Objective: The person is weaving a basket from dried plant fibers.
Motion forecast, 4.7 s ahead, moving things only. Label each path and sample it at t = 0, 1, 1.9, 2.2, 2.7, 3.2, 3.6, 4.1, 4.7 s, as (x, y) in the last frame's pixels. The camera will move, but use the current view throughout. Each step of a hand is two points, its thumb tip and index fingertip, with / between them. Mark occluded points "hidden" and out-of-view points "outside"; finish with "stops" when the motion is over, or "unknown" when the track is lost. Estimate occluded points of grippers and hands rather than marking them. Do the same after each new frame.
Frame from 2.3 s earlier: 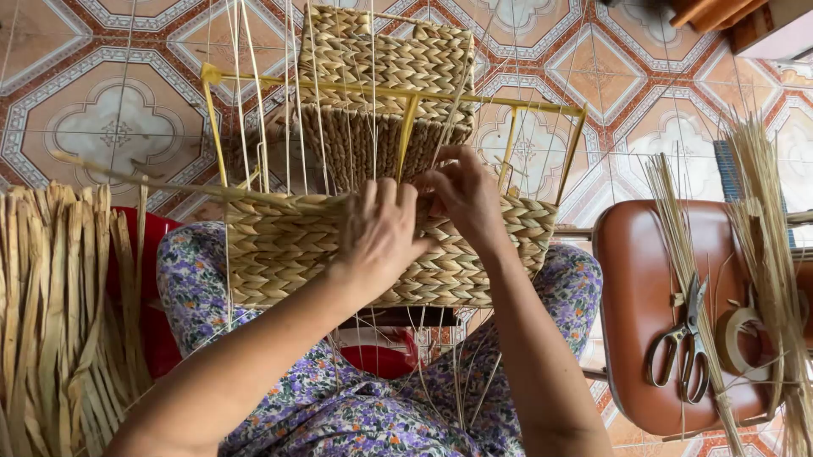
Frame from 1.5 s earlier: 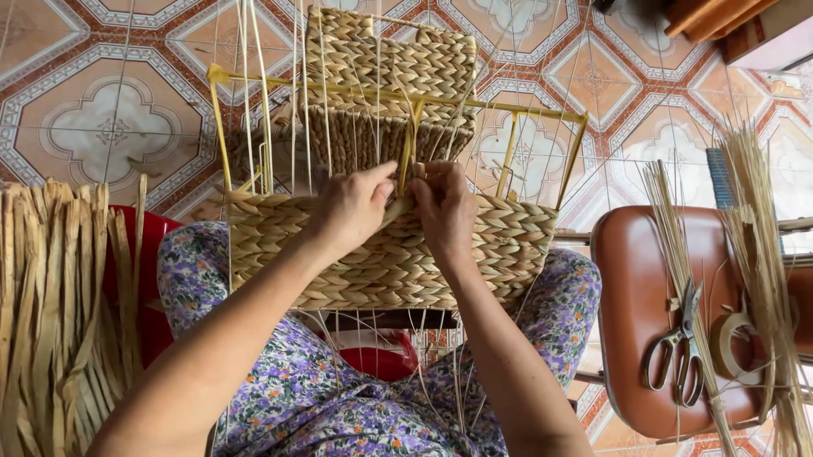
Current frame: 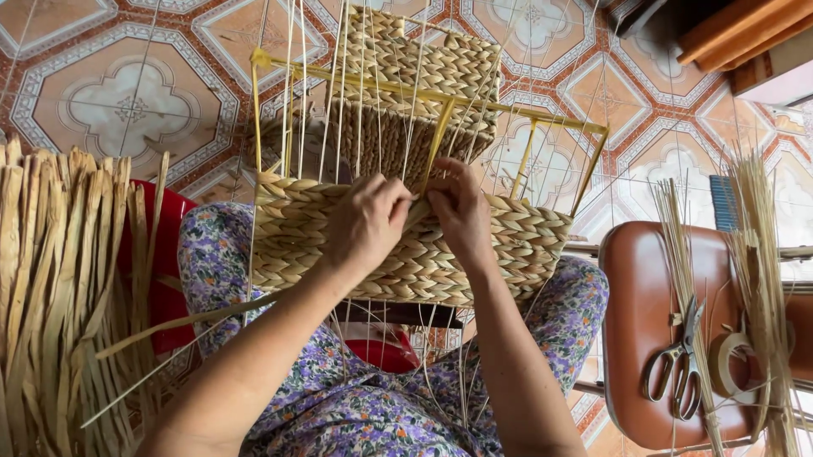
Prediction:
long dried fiber strand: (241, 307) (303, 289) (265, 244) (257, 255) (265, 253) (270, 246) (256, 234) (227, 209) (361, 65)
long dried fiber strand: hidden hidden (181, 324) (211, 317) (218, 316) (216, 318) (196, 322) (220, 257) (232, 200)
left hand: (406, 198)/(399, 202) (158, 243)/(137, 234) (366, 265)/(372, 228) (398, 209)/(398, 201) (415, 189)/(406, 189) (414, 185)/(412, 194) (391, 215)/(413, 181) (396, 196)/(376, 206) (389, 160)/(381, 99)
right hand: (435, 192)/(438, 163) (466, 226)/(460, 217) (414, 250)/(416, 245) (458, 206)/(458, 194) (433, 192)/(434, 182) (436, 192)/(435, 179) (441, 196)/(437, 177) (408, 183)/(411, 177) (419, 182)/(419, 188)

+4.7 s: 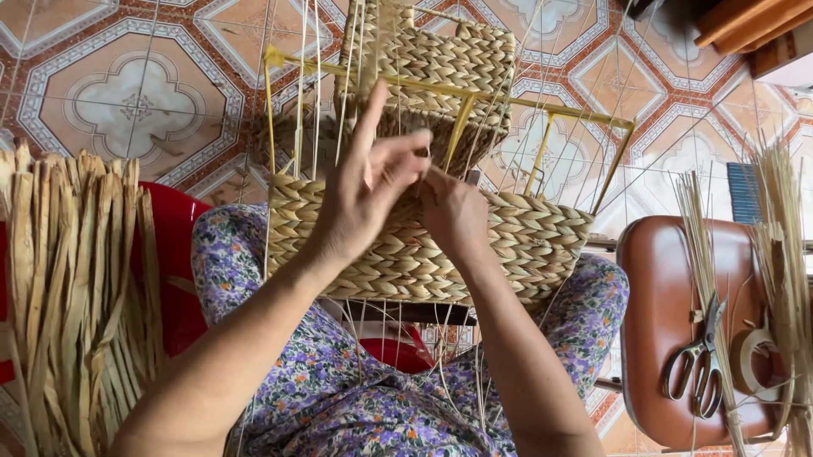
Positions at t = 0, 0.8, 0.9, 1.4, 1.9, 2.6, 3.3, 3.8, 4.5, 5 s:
long dried fiber strand: (375, 63) (234, 191) (226, 192) (283, 96) (246, 202) (330, 141) (222, 268) (231, 217) (242, 147) (329, 37)
long dried fiber strand: (244, 202) (258, 129) (263, 127) (377, 195) hidden hidden hidden hidden hidden (297, 250)
left hand: (408, 162)/(397, 99) (397, 193)/(388, 181) (395, 182)/(397, 175) (367, 139)/(365, 85) (362, 208)/(381, 180) (370, 164)/(375, 144) (350, 195)/(351, 177) (337, 162)/(328, 163) (349, 144)/(349, 131) (318, 121)/(328, 87)
right hand: (430, 181)/(430, 187) (402, 179)/(409, 171) (409, 176)/(416, 168) (401, 176)/(404, 172) (406, 170)/(409, 160) (394, 170)/(397, 162) (381, 170)/(382, 164) (352, 187)/(352, 167) (369, 171)/(370, 165) (362, 170)/(363, 168)

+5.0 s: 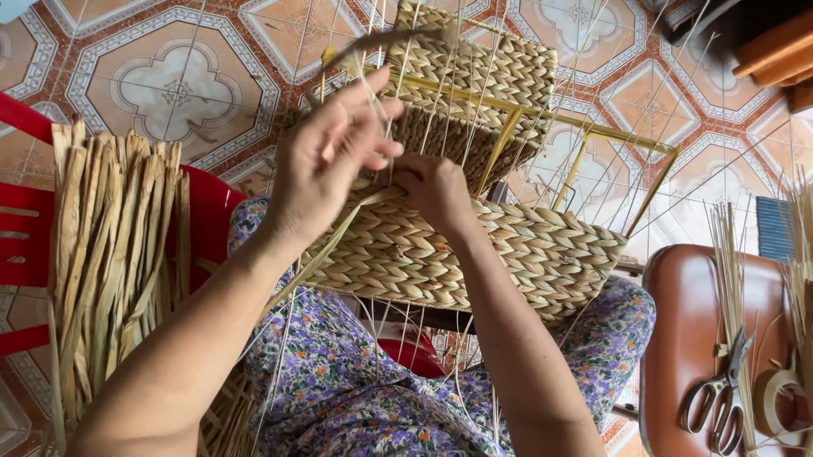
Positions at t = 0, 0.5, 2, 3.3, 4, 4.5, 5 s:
long dried fiber strand: (381, 41) (158, 208) (202, 229) (175, 223) (130, 142) (281, 263) (282, 261)
long dried fiber strand: (328, 248) (340, 228) (169, 144) (276, 178) (311, 120) (336, 79) (202, 116)
left hand: (377, 127)/(385, 92) (354, 180)/(349, 170) (336, 185)/(342, 174) (354, 168)/(368, 163) (311, 182)/(326, 172) (341, 169)/(357, 148) (325, 173)/(319, 139)
right hand: (399, 173)/(399, 172) (395, 168)/(401, 162) (384, 167)/(379, 161) (377, 173)/(367, 167) (360, 165)/(359, 164) (357, 165)/(360, 158) (351, 163)/(342, 165)

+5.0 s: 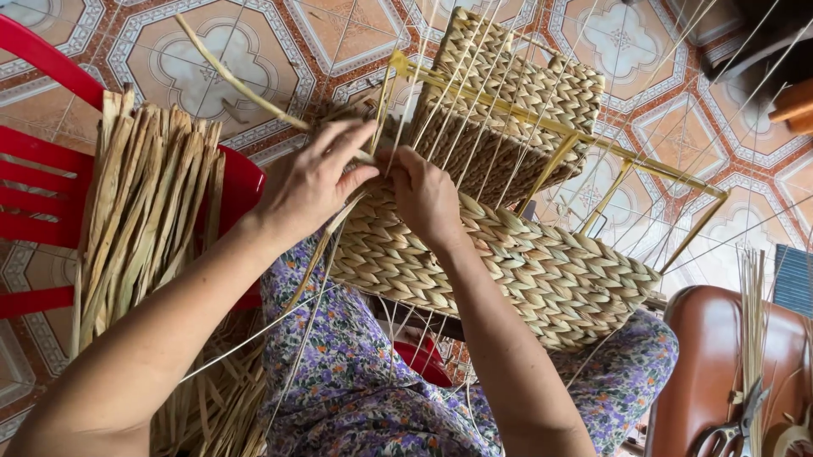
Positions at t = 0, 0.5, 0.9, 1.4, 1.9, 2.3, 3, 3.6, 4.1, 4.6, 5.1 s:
partly woven basket on yellow wire frame: (498, 237) (492, 236) (486, 233) (469, 227) (464, 214) (466, 219) (475, 223) (476, 226) (479, 232) (483, 236) (492, 249)
long dried fiber strand: (318, 251) (287, 280) (262, 158) (479, 155) (453, 71) (364, 97) (212, 142) (193, 103) (436, 55) (435, 121) (427, 231)
long dried fiber strand: (260, 99) (298, 142) (325, 173) (289, 213) (329, 222) (334, 223) (328, 209) (242, 141) (266, 145) (289, 148) (266, 227)
left hand: (373, 170)/(372, 135) (338, 217)/(356, 158) (297, 148)/(309, 169) (360, 162)/(369, 157) (345, 158)/(357, 146) (329, 142)/(342, 141) (319, 243)/(313, 252) (344, 171)/(345, 172) (348, 163)/(363, 159) (354, 162)/(367, 166) (359, 175)/(364, 170)
right hand: (395, 162)/(386, 162) (405, 155)/(406, 155) (361, 172)/(361, 165) (387, 159)/(390, 159) (386, 144)/(392, 136) (376, 156)/(371, 161) (331, 157)/(355, 159) (323, 139)/(334, 138) (382, 142)/(381, 128) (395, 164)/(399, 165) (444, 251)/(444, 242)

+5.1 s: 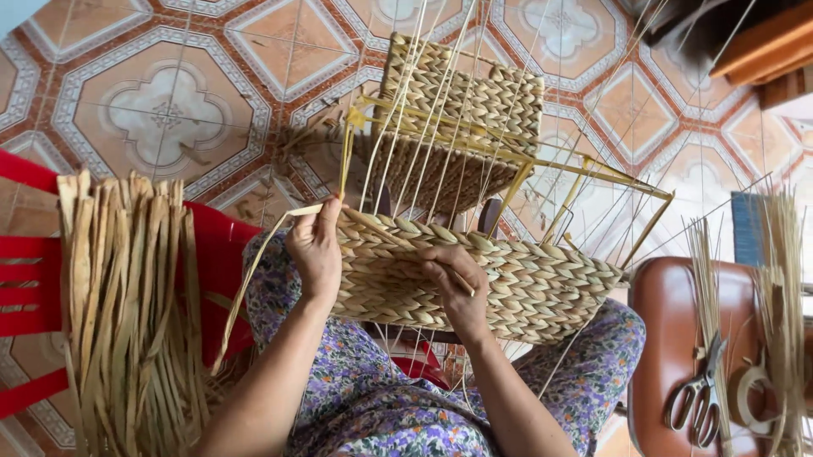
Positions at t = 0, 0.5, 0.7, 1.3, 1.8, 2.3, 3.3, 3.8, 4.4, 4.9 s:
partly woven basket on yellow wire frame: (470, 254) (475, 250) (476, 246) (480, 246) (467, 260) (470, 242) (480, 248) (482, 253) (485, 252) (490, 257)
long dried fiber strand: (406, 246) (414, 239) (404, 226) (413, 231) (392, 250) (396, 225) (440, 247) (459, 137) (429, 220) (419, 208)
long dried fiber strand: (252, 269) (278, 245) (283, 229) (297, 219) (296, 238) (285, 240) (418, 260) (410, 270) (419, 257) (426, 237)
left hand: (333, 203)/(338, 197) (340, 195)/(341, 188) (341, 185)/(343, 178) (354, 184)/(356, 178) (341, 206)/(343, 204) (337, 183)/(335, 185) (390, 198)/(385, 195) (392, 198)/(392, 194) (395, 189)/(399, 195) (403, 203)/(404, 199)
right hand: (426, 264)/(425, 255) (435, 258)/(430, 248) (452, 274)/(445, 260) (469, 284)/(462, 279) (447, 299)/(442, 296) (453, 273)/(447, 263) (459, 278)/(447, 275) (438, 194)/(429, 205) (439, 228)/(446, 227) (440, 197)/(428, 184)

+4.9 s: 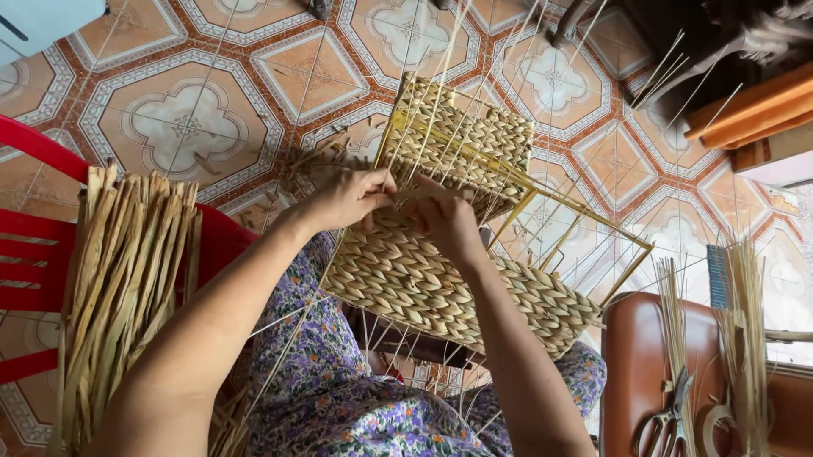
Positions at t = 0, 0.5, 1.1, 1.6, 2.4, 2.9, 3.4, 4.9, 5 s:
long dried fiber strand: (404, 203) (426, 259) (418, 218) (414, 213) (427, 245) stops
long dried fiber strand: (409, 234) (416, 216) hidden hidden (436, 224) (428, 223) (428, 227) (449, 240) (449, 236)
long dried fiber strand: hidden hidden hidden hidden hidden hidden hidden (648, 425) (598, 415)
left hand: (391, 200)/(392, 196) (392, 205)/(399, 202) (395, 191)/(396, 181) (400, 197)/(402, 194) (419, 198)/(419, 203) (210, 212)/(207, 204) (182, 268)/(181, 273) (409, 206)/(408, 199) (407, 205)/(407, 197)
right hand: (424, 197)/(415, 184) (427, 225)/(437, 211) (425, 248)/(431, 242) (433, 205)/(423, 196) (452, 234)/(469, 240) (457, 244)/(460, 238) (463, 248)/(464, 242) (762, 344)/(799, 318) (668, 306)/(687, 290)

